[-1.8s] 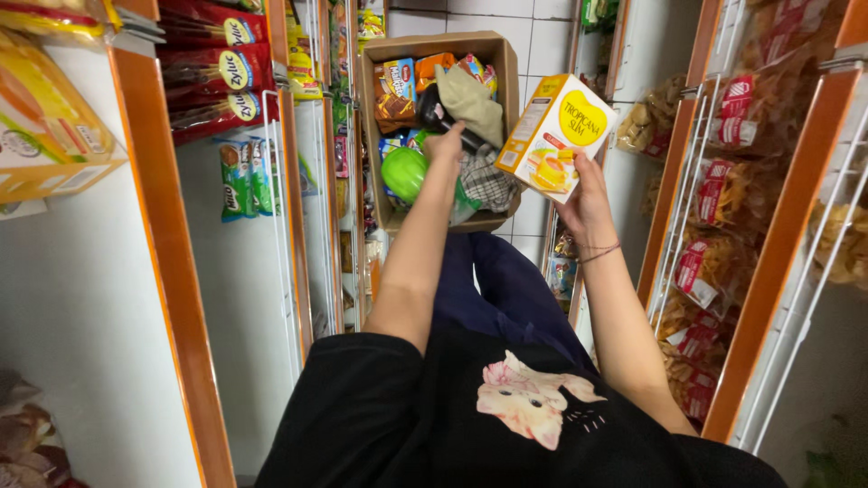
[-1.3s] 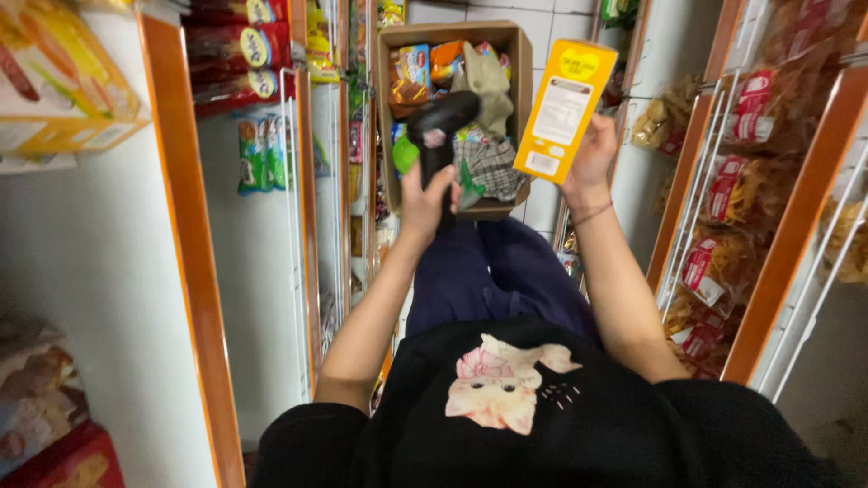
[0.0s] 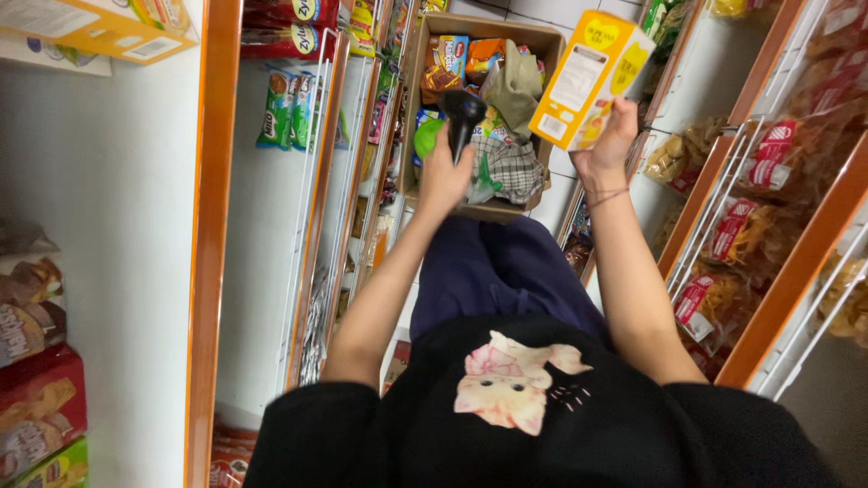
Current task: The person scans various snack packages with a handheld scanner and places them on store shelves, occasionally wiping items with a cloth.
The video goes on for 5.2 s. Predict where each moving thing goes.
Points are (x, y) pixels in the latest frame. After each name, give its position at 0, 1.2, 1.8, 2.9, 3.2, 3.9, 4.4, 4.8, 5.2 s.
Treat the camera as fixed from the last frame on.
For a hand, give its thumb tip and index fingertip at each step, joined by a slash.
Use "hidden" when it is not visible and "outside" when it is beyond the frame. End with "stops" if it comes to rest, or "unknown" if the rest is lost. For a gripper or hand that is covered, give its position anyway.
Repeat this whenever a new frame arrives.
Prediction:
yellow and white Tropicana Slim box: (591, 81) (383, 54) outside (259, 12) (244, 81) stops
black handheld barcode scanner: (461, 119) hidden (524, 62) stops
green Malkist cracker pack: hidden hidden hidden hidden hidden (498, 116) (508, 116) (500, 109) (570, 132)
green spray bottle: (429, 138) (429, 138) (429, 138) (429, 138) (429, 138) (463, 140) (447, 169) stops
left hand: (470, 145)/(447, 119) (327, 171)/(234, 139) (236, 137)/(162, 123) (264, 145)/(222, 150) (404, 166)/(387, 156) (509, 127)/(495, 129) (516, 126)/(505, 122) (478, 128)/(475, 141) (517, 148)/(515, 151)
right hand: (620, 96)/(600, 89) (382, 96)/(384, 52) (291, 16)/outside (254, 39)/outside (404, 49)/(401, 18) (560, 145)/(563, 134) (556, 146)/(558, 136) (551, 136)/(555, 120) (578, 136)/(580, 118)

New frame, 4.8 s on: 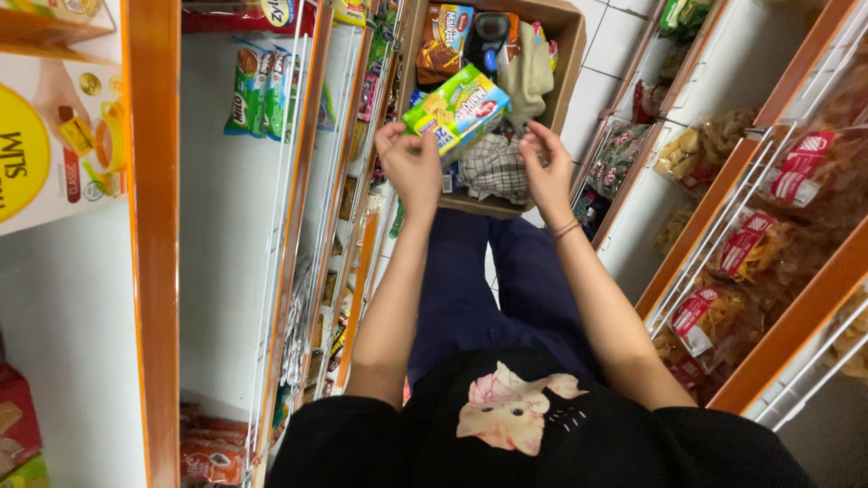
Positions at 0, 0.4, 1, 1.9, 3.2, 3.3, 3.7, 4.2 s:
green Malkist cracker pack: (457, 111) (543, 139) (608, 181) (517, 219) (366, 299) (349, 310) (437, 221) (379, 310)
beige cloth: (530, 70) (530, 70) (487, 114) (342, 376) outside outside outside outside
left hand: (431, 135)/(429, 151) (477, 163)/(476, 165) (481, 119)/(473, 111) (428, 291)/(405, 222) (315, 317)/(268, 261) (304, 299)/(260, 249) (389, 338)/(383, 318) (324, 335)/(265, 263)
right hand: (521, 141)/(527, 119) (551, 147)/(555, 121) (622, 188)/(618, 162) (524, 222)/(482, 160) (381, 263)/(387, 186) (377, 317)/(355, 233) (471, 207)/(416, 148) (397, 272)/(408, 186)

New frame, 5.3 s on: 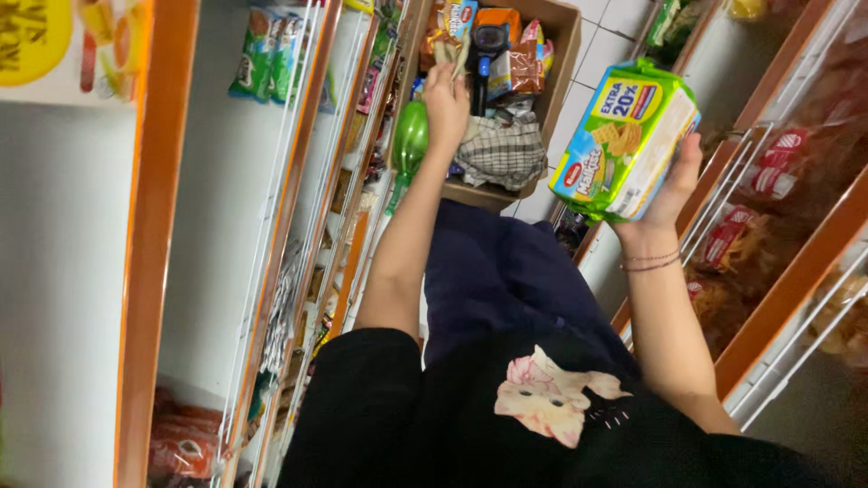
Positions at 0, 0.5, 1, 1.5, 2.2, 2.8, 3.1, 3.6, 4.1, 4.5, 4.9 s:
green Malkist cracker pack: (624, 142) (620, 186) (627, 154) (578, 77) (651, 70) (547, 165) (541, 140) (539, 129) (570, 153) (583, 174) (575, 177)
beige cloth: (452, 57) (462, 80) stops
checkered cloth: (499, 149) (510, 163) (496, 132) (662, 145) (650, 176) (553, 225) (518, 179) (502, 260) (560, 196) (506, 92) (508, 133)
left hand: (460, 74)/(455, 60) (484, 191)/(516, 146) (461, 144)/(461, 129) (597, 221)/(620, 196) (573, 224)/(605, 206) (525, 165)/(485, 54) (502, 131)/(470, 71) (486, 187)/(495, 151) (501, 132)/(506, 84) (489, 107)/(465, 79) (482, 153)/(464, 133)
right hand: (698, 135)/(651, 99) (699, 186)/(636, 139) (654, 191)/(610, 122) (602, 155)/(599, 111) (672, 111)/(612, 73) (597, 105)/(548, 89) (535, 171)/(588, 75) (587, 119)/(593, 55) (588, 164)/(563, 123) (629, 168)/(598, 152) (615, 182)/(587, 163)

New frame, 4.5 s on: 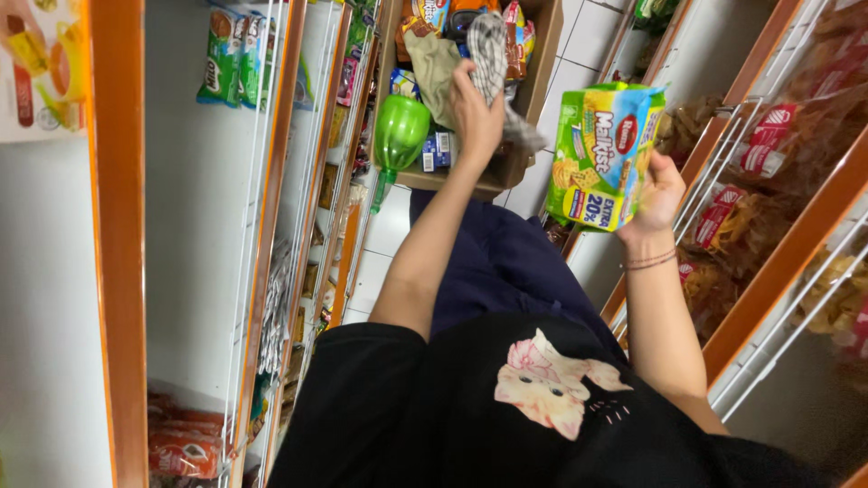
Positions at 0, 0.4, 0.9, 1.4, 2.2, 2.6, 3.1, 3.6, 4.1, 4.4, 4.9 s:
black handheld barcode scanner: (464, 24) (464, 24) (489, 34) (490, 12) (463, 89) (443, 4) (514, 158) (491, 175) (457, 75) (483, 99) (483, 99)
green Malkist cracker pack: (605, 157) (597, 160) (600, 180) (589, 182) (540, 63) (561, 61) (544, 58) (520, 59) (550, 84) (530, 96) (375, 191)
checkered cloth: (494, 75) (505, 117) (523, 117) stops
left hand: (499, 88)/(470, 59) (495, 138)/(475, 118) (488, 73)/(465, 69) (477, 45)/(466, 42) (510, 113)/(498, 58) (464, 20)/(455, 15) (502, 207)/(509, 155) (479, 220)/(485, 183) (483, 101)/(440, 65) (472, 112)/(466, 76) (365, 204)/(296, 157)
right hand: (658, 148)/(622, 131) (643, 165)/(611, 144) (651, 185)/(583, 155) (634, 188)/(607, 144) (569, 64)/(544, 57) (590, 68)/(576, 43) (563, 68)/(563, 18) (543, 69)/(540, 14) (543, 126)/(590, 57) (530, 158)/(542, 99) (437, 196)/(468, 101)

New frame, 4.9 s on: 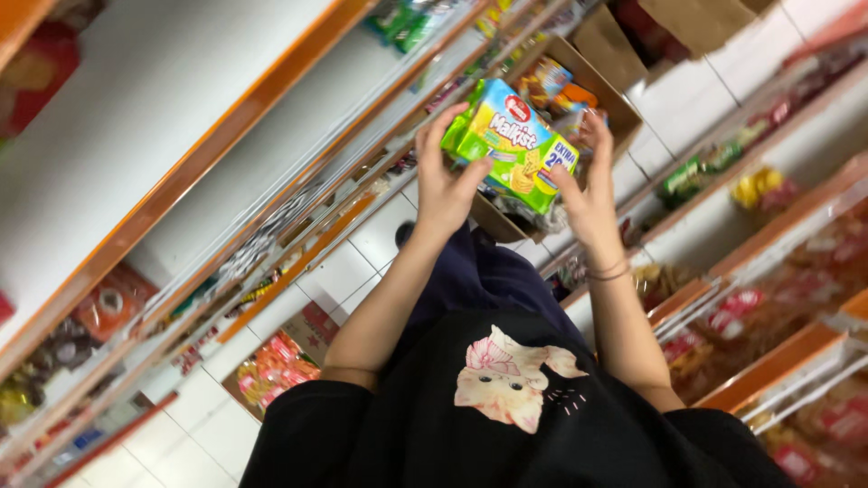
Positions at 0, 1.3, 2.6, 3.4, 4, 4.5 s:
green Malkist cracker pack: (513, 146) outside (78, 367) stops
brown Malkist cracker pack: (546, 136) (546, 136) (546, 136) (542, 178) (537, 179) (536, 175)
left hand: (487, 161)/(461, 106) outside (265, 271)/(242, 267) (529, 207)/(535, 168) (537, 204)/(530, 162) (504, 203)/(487, 140)
right hand: (541, 172)/(586, 117) (31, 254)/(3, 240) (290, 205)/(285, 199) (572, 206)/(569, 204) (571, 211)/(570, 205) (568, 186)/(556, 165)

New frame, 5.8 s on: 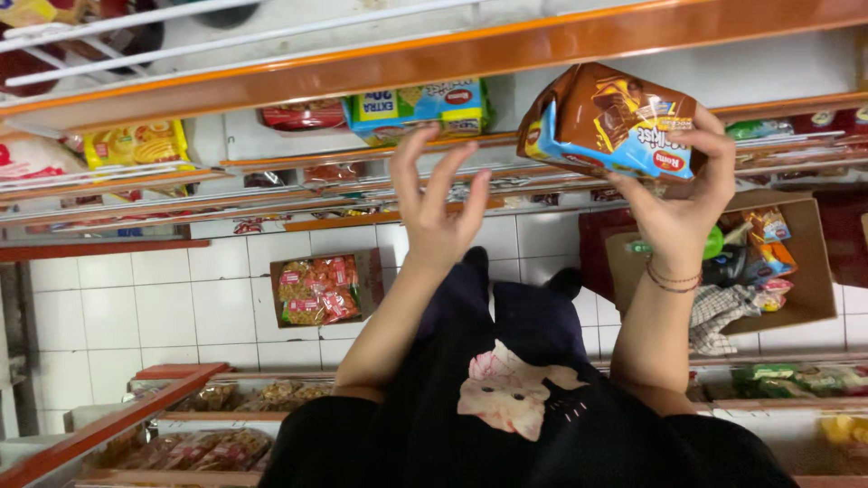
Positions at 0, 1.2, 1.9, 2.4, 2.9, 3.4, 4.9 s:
green Malkist cracker pack: (415, 111) (421, 130) (430, 122) (430, 122) (430, 122) hidden hidden
brown Malkist cracker pack: (610, 125) (551, 115) (565, 111) (607, 134) (607, 134) (607, 134) hidden
orange snack pack: (773, 258) (773, 258) (773, 258) (773, 258) (773, 258) (773, 258) (745, 238)
left hand: (484, 173)/(468, 147) (389, 138)/(357, 117) (388, 140)/(345, 120) (606, 191)/(607, 180) (727, 281)/(740, 273) (678, 256)/(684, 253) (719, 253)/(722, 253)
right hand: (608, 171)/(670, 144) (579, 127)/(615, 89) (588, 126)/(626, 109) (700, 173)/(748, 186) (771, 291)/(793, 300) (730, 312)/(739, 314) (723, 312)/(742, 304)

